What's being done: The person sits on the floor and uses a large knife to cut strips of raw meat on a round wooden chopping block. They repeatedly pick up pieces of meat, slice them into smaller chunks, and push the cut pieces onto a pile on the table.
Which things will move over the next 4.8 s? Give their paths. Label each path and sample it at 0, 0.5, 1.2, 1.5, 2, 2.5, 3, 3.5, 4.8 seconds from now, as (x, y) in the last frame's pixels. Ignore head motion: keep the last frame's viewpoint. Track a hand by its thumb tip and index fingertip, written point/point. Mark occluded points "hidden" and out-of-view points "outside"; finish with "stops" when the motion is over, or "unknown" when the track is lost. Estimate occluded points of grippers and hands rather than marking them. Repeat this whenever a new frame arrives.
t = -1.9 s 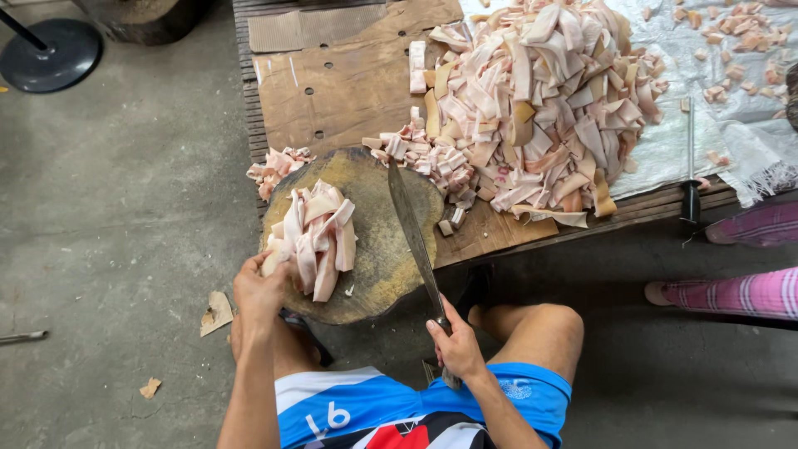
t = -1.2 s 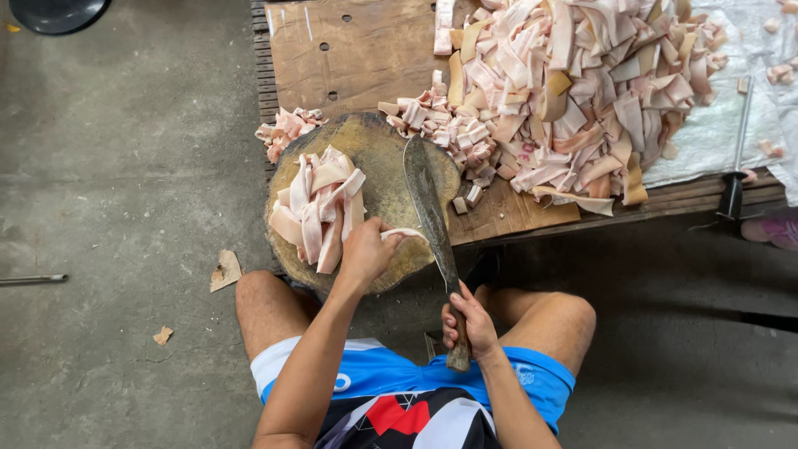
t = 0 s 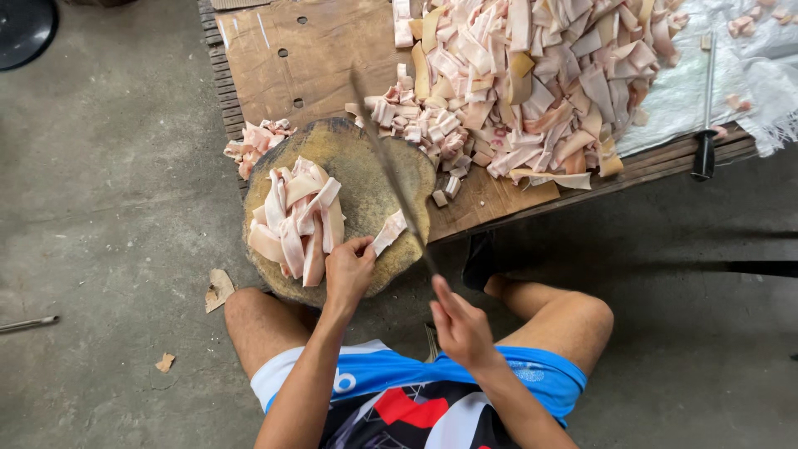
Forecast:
large knife: (405, 210) (417, 204) (413, 183) (389, 233) (406, 179) (396, 217) (483, 227) (437, 250) (407, 217)
narrow pale pork strip: hidden hidden hidden hidden hidden hidden hidden (316, 196) (387, 230)
left hand: (370, 244)/(368, 237) (376, 250)/(377, 243) (371, 241)/(369, 234) (366, 246)/(365, 241) (363, 234)/(362, 231) (375, 240)/(369, 228) (408, 150)/(396, 127) (345, 207)/(327, 211) (371, 237)/(358, 229)
right hand: (435, 308)/(441, 277) (444, 287)/(447, 251) (446, 310)/(456, 276) (417, 301)/(412, 271) (439, 304)/(448, 269) (424, 300)/(426, 264) (482, 308)/(497, 269) (451, 311)/(456, 275) (436, 297)/(437, 261)

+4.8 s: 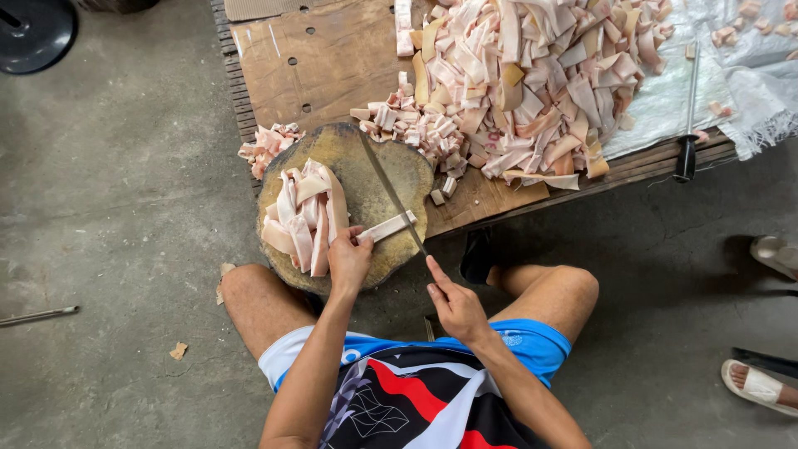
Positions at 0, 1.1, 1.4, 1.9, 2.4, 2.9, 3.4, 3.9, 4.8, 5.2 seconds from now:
large knife: (403, 215) (395, 212) (403, 180) (402, 203) (390, 179) (394, 201) (383, 221) (471, 205) (429, 239) (403, 214)
long wide pork strip: (337, 200) (337, 200) (337, 200) (337, 200) (337, 200) (337, 200) (337, 200) (337, 200) (386, 232) (383, 234)
left hand: (370, 235)/(359, 228) (371, 237)/(363, 229) (368, 236)/(362, 230) (371, 238)/(369, 229) (369, 229)/(366, 222) (374, 233)/(373, 231) (377, 233)/(368, 225) (401, 150)/(394, 138) (383, 252)/(362, 218) (373, 250)/(356, 247)
right hand: (431, 288)/(430, 255) (425, 288)/(426, 254) (436, 292)/(445, 267) (432, 288)/(433, 254) (429, 289)/(434, 256) (424, 285)/(424, 253) (414, 295)/(414, 263) (468, 285)/(483, 249) (441, 300)/(446, 267) (427, 283)/(425, 252)

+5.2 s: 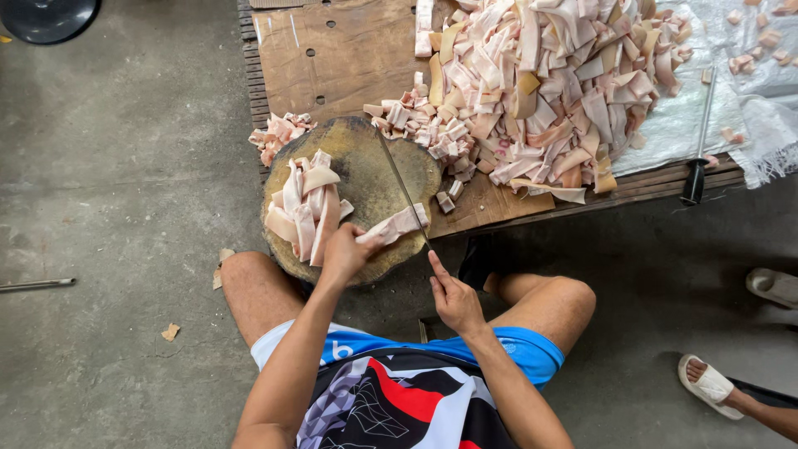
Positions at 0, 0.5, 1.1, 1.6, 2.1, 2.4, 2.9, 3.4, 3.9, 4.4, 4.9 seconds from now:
large knife: (411, 210) (418, 184) (408, 207) (446, 168) (416, 189) (396, 215) (401, 215) (399, 210) (410, 192) (407, 189) (455, 156)
long wide pork strip: (393, 227) (387, 223) (380, 228) (378, 226) (376, 229) (377, 231) (379, 222) stops
left hand: (379, 243)/(362, 240) (363, 239)/(361, 237) (364, 237)/(364, 236) (363, 239)/(359, 234) (365, 237)/(361, 233) (367, 236)/(363, 231) (369, 234)/(366, 231) (371, 225)/(360, 217) (375, 223)/(366, 222) stops
right hand: (431, 280)/(431, 249) (441, 282)/(447, 255) (428, 279)/(429, 247) (448, 295)/(467, 275) (436, 273)/(441, 240) (418, 284)/(420, 250) (421, 284)/(421, 254) (418, 276)/(417, 245) (429, 282)/(436, 256) (428, 269)/(432, 236) (445, 297)/(474, 274)

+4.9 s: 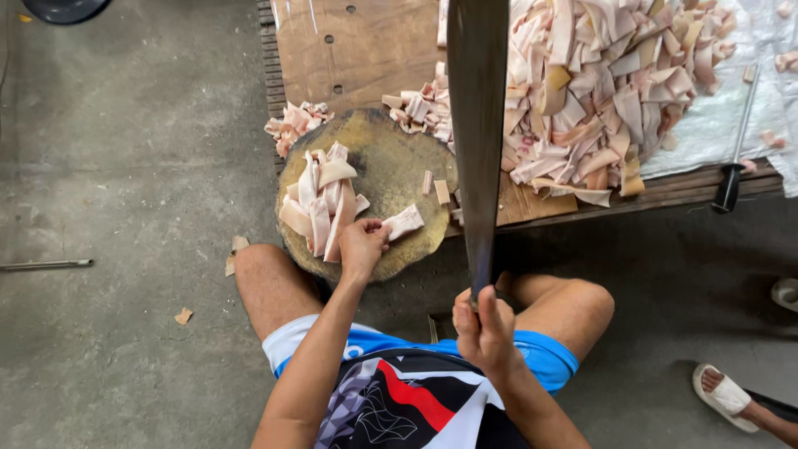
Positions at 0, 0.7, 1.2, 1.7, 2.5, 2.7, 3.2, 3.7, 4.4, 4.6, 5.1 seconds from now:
large knife: (479, 162) (412, 204) (455, 169) (422, 187) (427, 215) (480, 182) (477, 218) (461, 238) (458, 233) (460, 225) (461, 196)
left hand: (388, 224)/(383, 223) (389, 223)/(385, 224) (389, 221)/(385, 221) (391, 224)/(392, 222) (407, 216)/(391, 201) (443, 224)/(415, 184) (389, 177)/(380, 162) (362, 179)/(356, 163) (394, 195)/(394, 185) (395, 206)/(394, 199) (385, 204)/(388, 196)
right hand: (462, 305)/(495, 285) (430, 280)/(436, 246) (450, 300)/(474, 279) (439, 286)/(446, 247) (441, 281)/(449, 245) (484, 266)/(500, 230) (483, 288)/(496, 252) (466, 293)/(471, 268) (462, 277)/(468, 255) (468, 278)/(483, 242) (480, 240)/(478, 211)

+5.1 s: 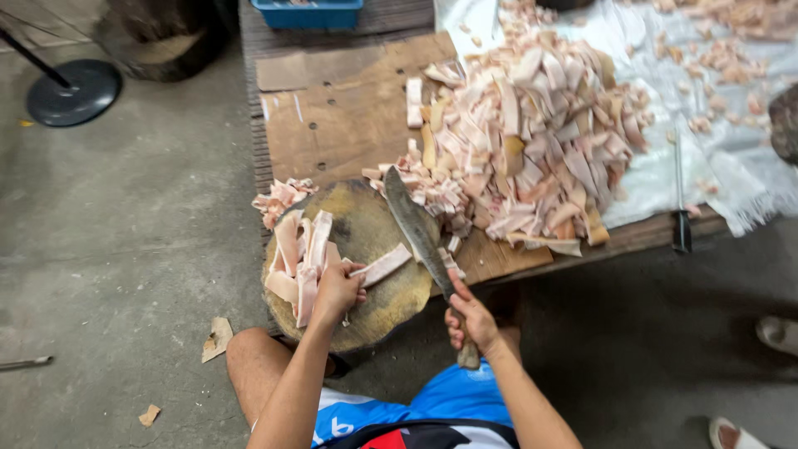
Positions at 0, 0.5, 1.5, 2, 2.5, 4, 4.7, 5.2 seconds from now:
large knife: (431, 259) (419, 274) (429, 226) (411, 242) (414, 219) (387, 288) (383, 291) (459, 249)
pink pork strip: (382, 266) (372, 274) (377, 273) (377, 271) (375, 270) (377, 287) (372, 281) (389, 270)
left hand: (363, 269)/(366, 262) (348, 289)/(349, 279) (349, 284)/(348, 278) (352, 283)/(353, 279) (352, 283)/(350, 277) (363, 290)/(360, 284) (363, 281)/(353, 273) (400, 281)/(378, 252)
right hand: (451, 299)/(448, 272) (447, 333)/(445, 303) (445, 340)/(456, 312) (436, 330)/(439, 295) (446, 343)/(456, 309) (411, 359)/(410, 326) (407, 362)/(407, 330) (462, 341)/(475, 304)

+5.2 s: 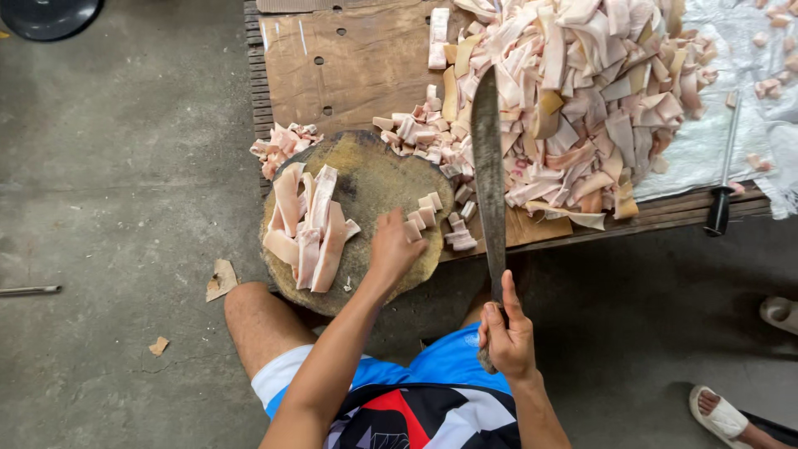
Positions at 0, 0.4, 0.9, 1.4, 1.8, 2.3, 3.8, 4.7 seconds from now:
large knife: (491, 212) (499, 249) (450, 261) (454, 258) (428, 247) (439, 216) (444, 234) (426, 244)
thin pink pork strip: (322, 195) (322, 195) (315, 179) (406, 231) (396, 236) (400, 235) (402, 245) (400, 241)
left hand: (422, 242)/(398, 210) (397, 174)/(402, 154) (333, 175)/(325, 184) (375, 261)/(400, 241) (376, 256)/(380, 243) (379, 243)/(377, 234) (381, 247)/(381, 241) (379, 241)/(377, 233)
right hand: (489, 311)/(505, 273) (493, 333)/(509, 295) (463, 326)/(470, 291) (469, 320)/(476, 284) (457, 325)/(457, 291) (463, 331)/(473, 302) (459, 313)/(464, 278) (447, 312)/(448, 278)

